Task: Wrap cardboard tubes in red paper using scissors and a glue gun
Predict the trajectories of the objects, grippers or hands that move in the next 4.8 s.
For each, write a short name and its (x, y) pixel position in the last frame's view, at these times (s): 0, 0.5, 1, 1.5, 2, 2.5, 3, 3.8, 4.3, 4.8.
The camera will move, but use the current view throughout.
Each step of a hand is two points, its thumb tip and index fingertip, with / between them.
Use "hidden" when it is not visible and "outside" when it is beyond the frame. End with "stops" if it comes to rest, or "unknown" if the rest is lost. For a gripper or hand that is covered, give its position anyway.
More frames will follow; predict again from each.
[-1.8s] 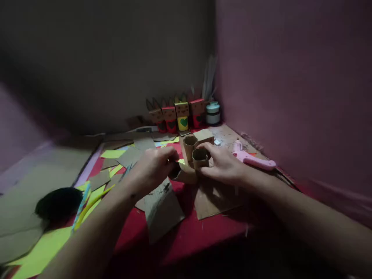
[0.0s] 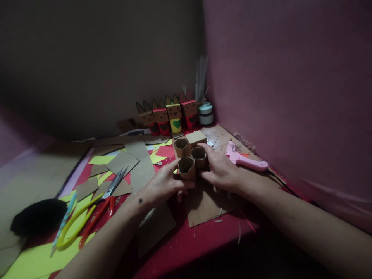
brown cardboard tube: (187, 169) (186, 168) (185, 170) (183, 167) (183, 164) (184, 165) (182, 169) (148, 140) (174, 130) (182, 131)
brown cardboard tube: (199, 157) (200, 158) (199, 161) (197, 161) (196, 159) (197, 160) (196, 161) (158, 124) (178, 120) (190, 124)
left hand: (196, 185)/(193, 169) (197, 180)/(191, 173) (200, 186)/(192, 173) (193, 181)/(188, 170) (194, 176)/(187, 163) (187, 179)/(184, 163) (178, 159)/(189, 153) (138, 121)/(145, 124) (176, 121)/(173, 119) (186, 123)/(186, 123)
right hand: (203, 171)/(195, 147) (204, 172)/(195, 146) (203, 174)/(193, 150) (200, 176)/(196, 146) (198, 172)/(197, 143) (198, 173)/(195, 146) (202, 174)/(197, 145) (197, 138)/(194, 132) (207, 140)/(202, 139) (205, 144)/(197, 141)

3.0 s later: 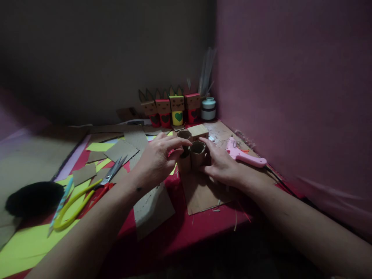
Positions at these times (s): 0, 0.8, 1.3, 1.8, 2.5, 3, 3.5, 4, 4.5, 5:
brown cardboard tube: (184, 160) (152, 128) (176, 123) (183, 125) stops
brown cardboard tube: (198, 153) (164, 113) (181, 113) (192, 118) stops
long printed cardboard strip: (146, 194) (146, 194) (146, 194) (146, 194) (146, 194) (146, 194) (146, 194) (140, 164) (131, 144) outside
left hand: (181, 150)/(192, 145) (143, 108)/(149, 112) (178, 114)/(176, 112) (188, 116)/(188, 116) (160, 181)/(168, 177) (167, 228)/(175, 205) (156, 202)/(162, 200) (159, 158)/(151, 154) (117, 137)/(114, 123) outside
right hand: (202, 167)/(199, 139) (202, 129)/(199, 124) (211, 133)/(206, 131) (208, 137)/(201, 133) (206, 142)/(200, 139) (205, 143)/(199, 143) (206, 142)/(200, 143) stops

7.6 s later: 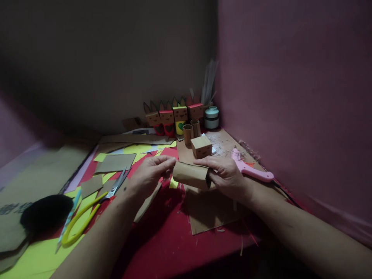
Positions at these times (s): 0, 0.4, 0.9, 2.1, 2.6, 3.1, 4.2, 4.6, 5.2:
brown cardboard tube: (191, 175) (189, 183) (196, 178) (191, 177) (189, 179) (188, 176) (197, 175) (183, 163) (204, 160)
left hand: (179, 162)/(179, 168) (183, 174)/(189, 169) (186, 183)/(184, 184) (187, 181)/(184, 181) (189, 179)/(194, 165) (190, 177)/(193, 176) (187, 178)/(188, 177) (183, 170)/(185, 171) (188, 168)/(186, 170)
right hand: (207, 170)/(191, 165) (206, 174)/(189, 170) (200, 179)/(197, 181) (197, 177)/(191, 174) (205, 167)/(194, 168) (201, 172)/(195, 165) (195, 181)/(188, 183) (203, 170)/(192, 157) (201, 166)/(199, 154)

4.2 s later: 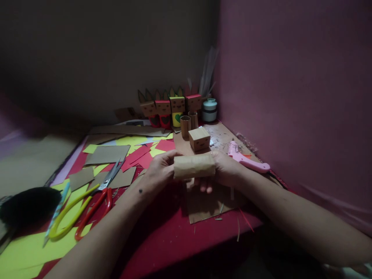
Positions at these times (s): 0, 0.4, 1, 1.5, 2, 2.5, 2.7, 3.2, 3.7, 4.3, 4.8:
brown cardboard tube: (194, 166) (181, 154) (203, 151) (199, 158) (197, 159) (187, 159) (187, 158) (191, 157) (191, 154) (190, 158) (196, 164)
left hand: (185, 169)/(186, 168) (181, 161)/(183, 162) (185, 158)/(183, 161) (190, 161)/(192, 155) (188, 158)/(189, 163) (177, 150)/(173, 152) (176, 150)/(173, 153) (179, 149)/(175, 155) (180, 152)/(178, 155) (125, 141)/(126, 140) (63, 155)/(68, 154)
right hand: (194, 171)/(186, 174) (202, 160)/(190, 147) (200, 156)/(198, 143) (190, 170)/(190, 157) (188, 175)/(189, 155) (200, 142)/(188, 151) (200, 143)/(188, 151) (193, 166)/(188, 149) (194, 168)/(190, 146) (193, 165)/(191, 152) (195, 169)/(193, 154)

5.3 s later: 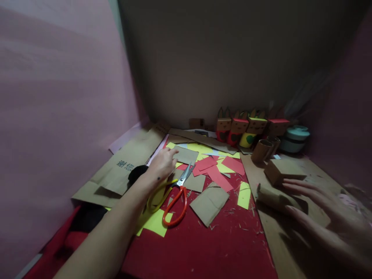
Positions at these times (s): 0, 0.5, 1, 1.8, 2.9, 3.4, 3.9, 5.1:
small cardboard rectangle: (185, 156) (183, 154) (170, 150) stops
red paper piece: (205, 165) (205, 165) (205, 165) (205, 165) hidden (194, 163) (204, 158) (204, 162)
left hand: (179, 157)/(179, 153) (185, 163)/(184, 157) (182, 158)/(182, 156) (210, 179)/(214, 176) unknown
right hand: (288, 206)/(284, 187) (239, 226)/(231, 210) (231, 248)/(214, 240) (228, 243)/(213, 237) (226, 240)/(218, 240) (228, 240)/(218, 242) (227, 240)/(219, 245) (226, 250)/(222, 247)

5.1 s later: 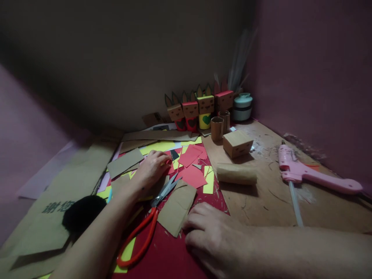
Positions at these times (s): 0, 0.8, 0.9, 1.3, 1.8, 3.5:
left hand: (170, 163)/(172, 164) (169, 163)/(169, 167) (169, 163)/(168, 168) (170, 165)/(169, 168) (168, 164)/(168, 170) (164, 167)/(161, 165)

